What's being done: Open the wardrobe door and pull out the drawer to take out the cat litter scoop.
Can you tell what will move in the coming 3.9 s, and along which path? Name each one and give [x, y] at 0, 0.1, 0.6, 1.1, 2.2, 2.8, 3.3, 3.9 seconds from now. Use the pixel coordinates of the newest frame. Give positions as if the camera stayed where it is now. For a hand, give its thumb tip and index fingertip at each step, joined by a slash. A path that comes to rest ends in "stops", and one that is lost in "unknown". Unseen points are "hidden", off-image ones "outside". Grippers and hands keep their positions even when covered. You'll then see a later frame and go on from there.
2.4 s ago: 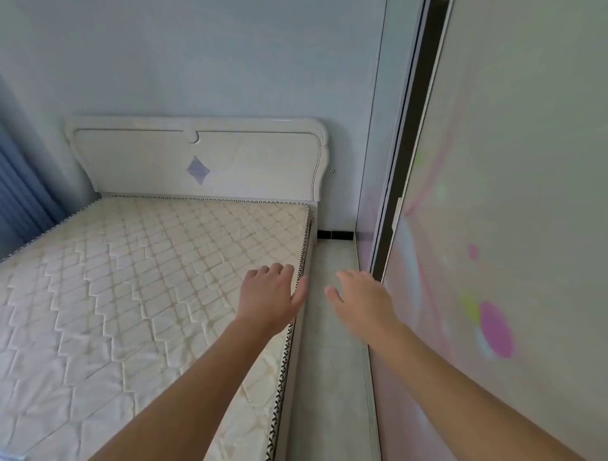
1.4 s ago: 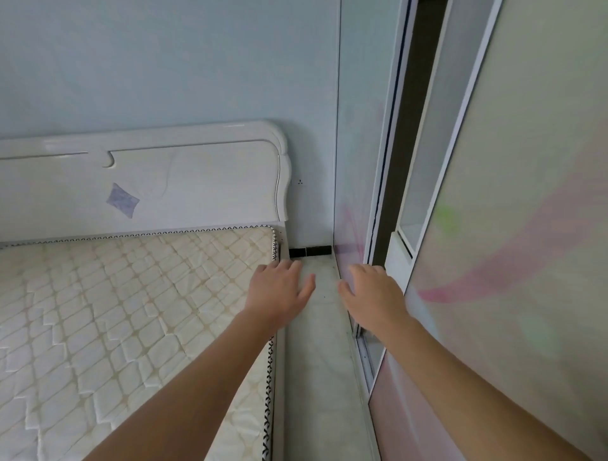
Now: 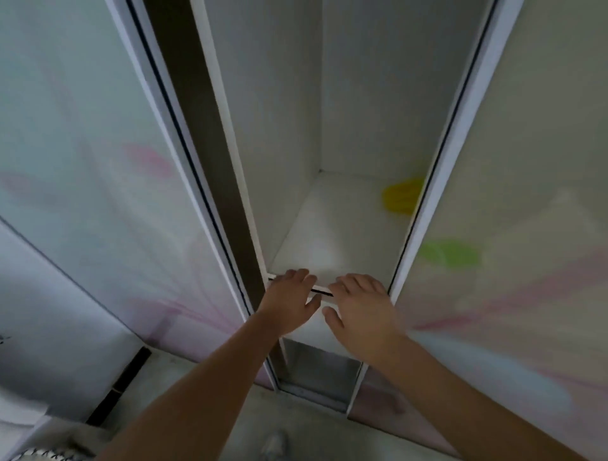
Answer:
floral sliding wardrobe door: [508, 257] [508, 257] [560, 280] [544, 289] [594, 291] outside outside outside
left hand: [320, 293]/[315, 275] [319, 295]/[319, 275] [339, 306]/[348, 286] [343, 307]/[357, 298] [375, 312]/[389, 298] [436, 322]/[447, 313] [438, 321]/[450, 310] [438, 320]/[450, 309]
right hand: [329, 308]/[337, 299] [329, 304]/[338, 296] [357, 306]/[363, 298] [382, 316]/[383, 329] [430, 330]/[433, 341] [496, 347]/[499, 359] outside outside

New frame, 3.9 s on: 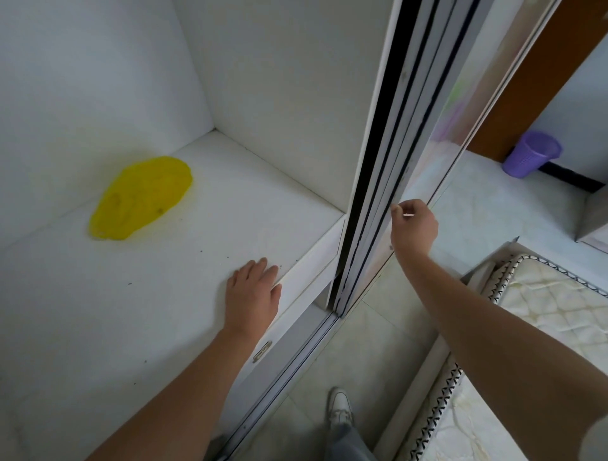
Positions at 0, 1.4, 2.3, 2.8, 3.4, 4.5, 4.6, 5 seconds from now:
floral sliding wardrobe door: [442, 143] [410, 217] stops
white wardrobe drawer: [283, 304] [283, 304] [283, 304] [283, 304] [283, 304] [244, 343] [244, 344] [253, 351]
left hand: [272, 291]/[270, 274] [164, 367]/[162, 365] [164, 362]/[158, 360] [188, 357]/[179, 348] [217, 344]/[214, 318] [219, 338]/[217, 310] stops
right hand: [397, 205]/[397, 210] [194, 345]/[201, 313] [200, 340]/[208, 316] [217, 350]/[237, 323] [265, 362]/[270, 357] [260, 331]/[250, 341] [260, 331]/[250, 342] [271, 340]/[271, 360]

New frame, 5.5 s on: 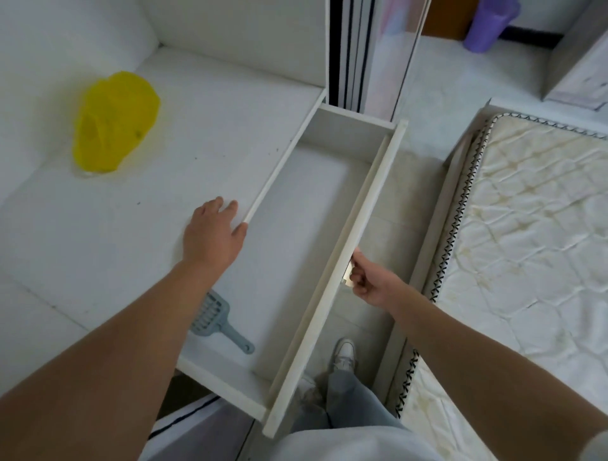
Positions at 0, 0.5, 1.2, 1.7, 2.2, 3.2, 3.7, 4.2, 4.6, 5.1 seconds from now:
white wardrobe drawer: [295, 257] [300, 258] [315, 275] [315, 275] [314, 277] [316, 268] stops
gray-blue cat litter scoop: [217, 318] [217, 318] [217, 318] [217, 318] [217, 318] [217, 318] [254, 325] [302, 311] [309, 293] [327, 268]
left hand: [242, 224]/[230, 204] [241, 225]/[229, 202] [240, 226]/[229, 203] [236, 233]/[232, 215] [231, 243]/[230, 221] [275, 314]/[262, 314] [278, 345]/[269, 351] [286, 338]/[279, 336] [299, 326]/[298, 327] [319, 299]/[317, 300]
right hand: [350, 250]/[354, 266] [366, 256]/[369, 274] [402, 271]/[405, 290] [405, 274]/[403, 288] [408, 275]/[404, 283] [407, 256]/[407, 255] [406, 255]/[404, 255] [406, 256]/[406, 254] [405, 255]/[406, 250] [400, 253]/[419, 225]

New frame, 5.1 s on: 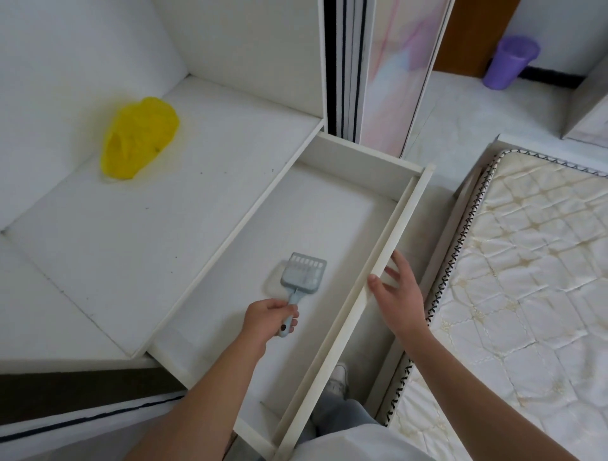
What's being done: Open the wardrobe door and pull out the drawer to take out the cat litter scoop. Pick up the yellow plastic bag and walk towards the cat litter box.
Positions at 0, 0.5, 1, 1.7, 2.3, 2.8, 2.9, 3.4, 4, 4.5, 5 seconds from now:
white wardrobe drawer: [299, 280] [300, 278] [282, 261] [255, 243] stops
gray-blue cat litter scoop: [300, 281] [290, 234] [223, 219] [195, 207] [172, 214] [137, 220] [127, 220] [128, 205] [103, 213] [56, 201] [74, 224]
left hand: [295, 311]/[294, 312] [285, 263]/[285, 266] [229, 250]/[230, 253] [208, 239]/[211, 241] [193, 240]/[198, 243] [169, 243]/[176, 245] [161, 243]/[168, 245] [158, 223]/[163, 227] [134, 229]/[141, 233] [89, 216]/[98, 221] [112, 235]/[118, 237]
right hand: [371, 274]/[393, 249] [366, 272]/[383, 245] [324, 252]/[333, 224] [262, 225]/[268, 199] [251, 204]/[259, 187] [223, 232]/[223, 209] [219, 231]/[218, 209] [213, 212]/[209, 199] [193, 207]/[185, 193] [141, 166]/[120, 143] [143, 163]/[97, 132]

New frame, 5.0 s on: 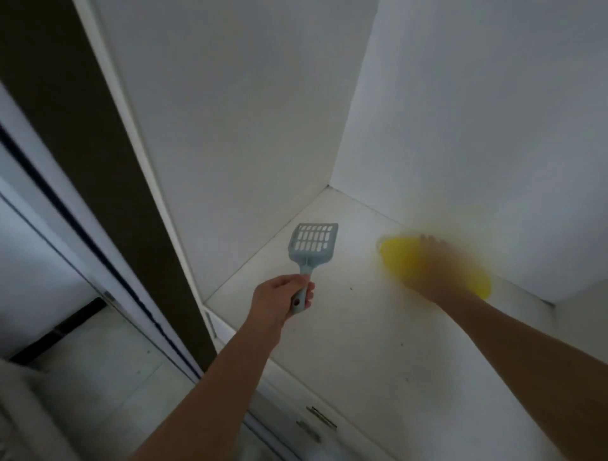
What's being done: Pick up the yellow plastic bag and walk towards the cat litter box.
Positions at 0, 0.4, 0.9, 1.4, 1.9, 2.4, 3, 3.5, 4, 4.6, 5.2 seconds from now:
gray-blue cat litter scoop: [311, 252] [307, 255] [307, 250] [300, 242] [334, 228] [411, 328] outside hidden hidden hidden hidden
yellow plastic bag: [429, 264] [428, 270] [414, 279] [373, 277] [406, 298] [455, 450] outside hidden hidden hidden hidden
left hand: [305, 280]/[306, 282] [301, 280]/[303, 283] [301, 276]/[302, 279] [294, 270]/[296, 274] [314, 257]/[314, 260] [367, 325]/[357, 324] outside outside unknown
right hand: [402, 280]/[426, 236] [396, 284]/[423, 251] [384, 283]/[401, 267] [354, 280]/[367, 278] [384, 295]/[401, 296] [422, 418]/[452, 444] outside unknown

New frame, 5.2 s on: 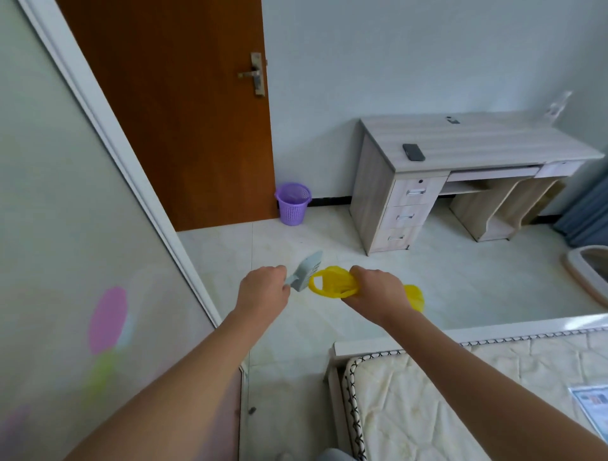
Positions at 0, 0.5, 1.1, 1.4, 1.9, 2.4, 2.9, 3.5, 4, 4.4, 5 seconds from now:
gray-blue cat litter scoop: [303, 273] [295, 200] [330, 145] [359, 126] [454, 138] [546, 138] outside outside outside outside outside
yellow plastic bag: [358, 286] [336, 214] [365, 162] [390, 151] [478, 171] [569, 165] outside outside outside outside outside
left hand: [285, 280]/[278, 284] [284, 205]/[279, 206] [318, 148]/[314, 149] [346, 130]/[341, 131] [442, 139]/[435, 139] [529, 138]/[522, 136] [599, 141]/[591, 140] outside outside outside outside
right hand: [341, 291]/[355, 283] [324, 217]/[334, 212] [352, 162]/[362, 161] [378, 149]/[389, 151] [466, 166]/[478, 171] [557, 159]/[568, 166] outside outside outside outside outside

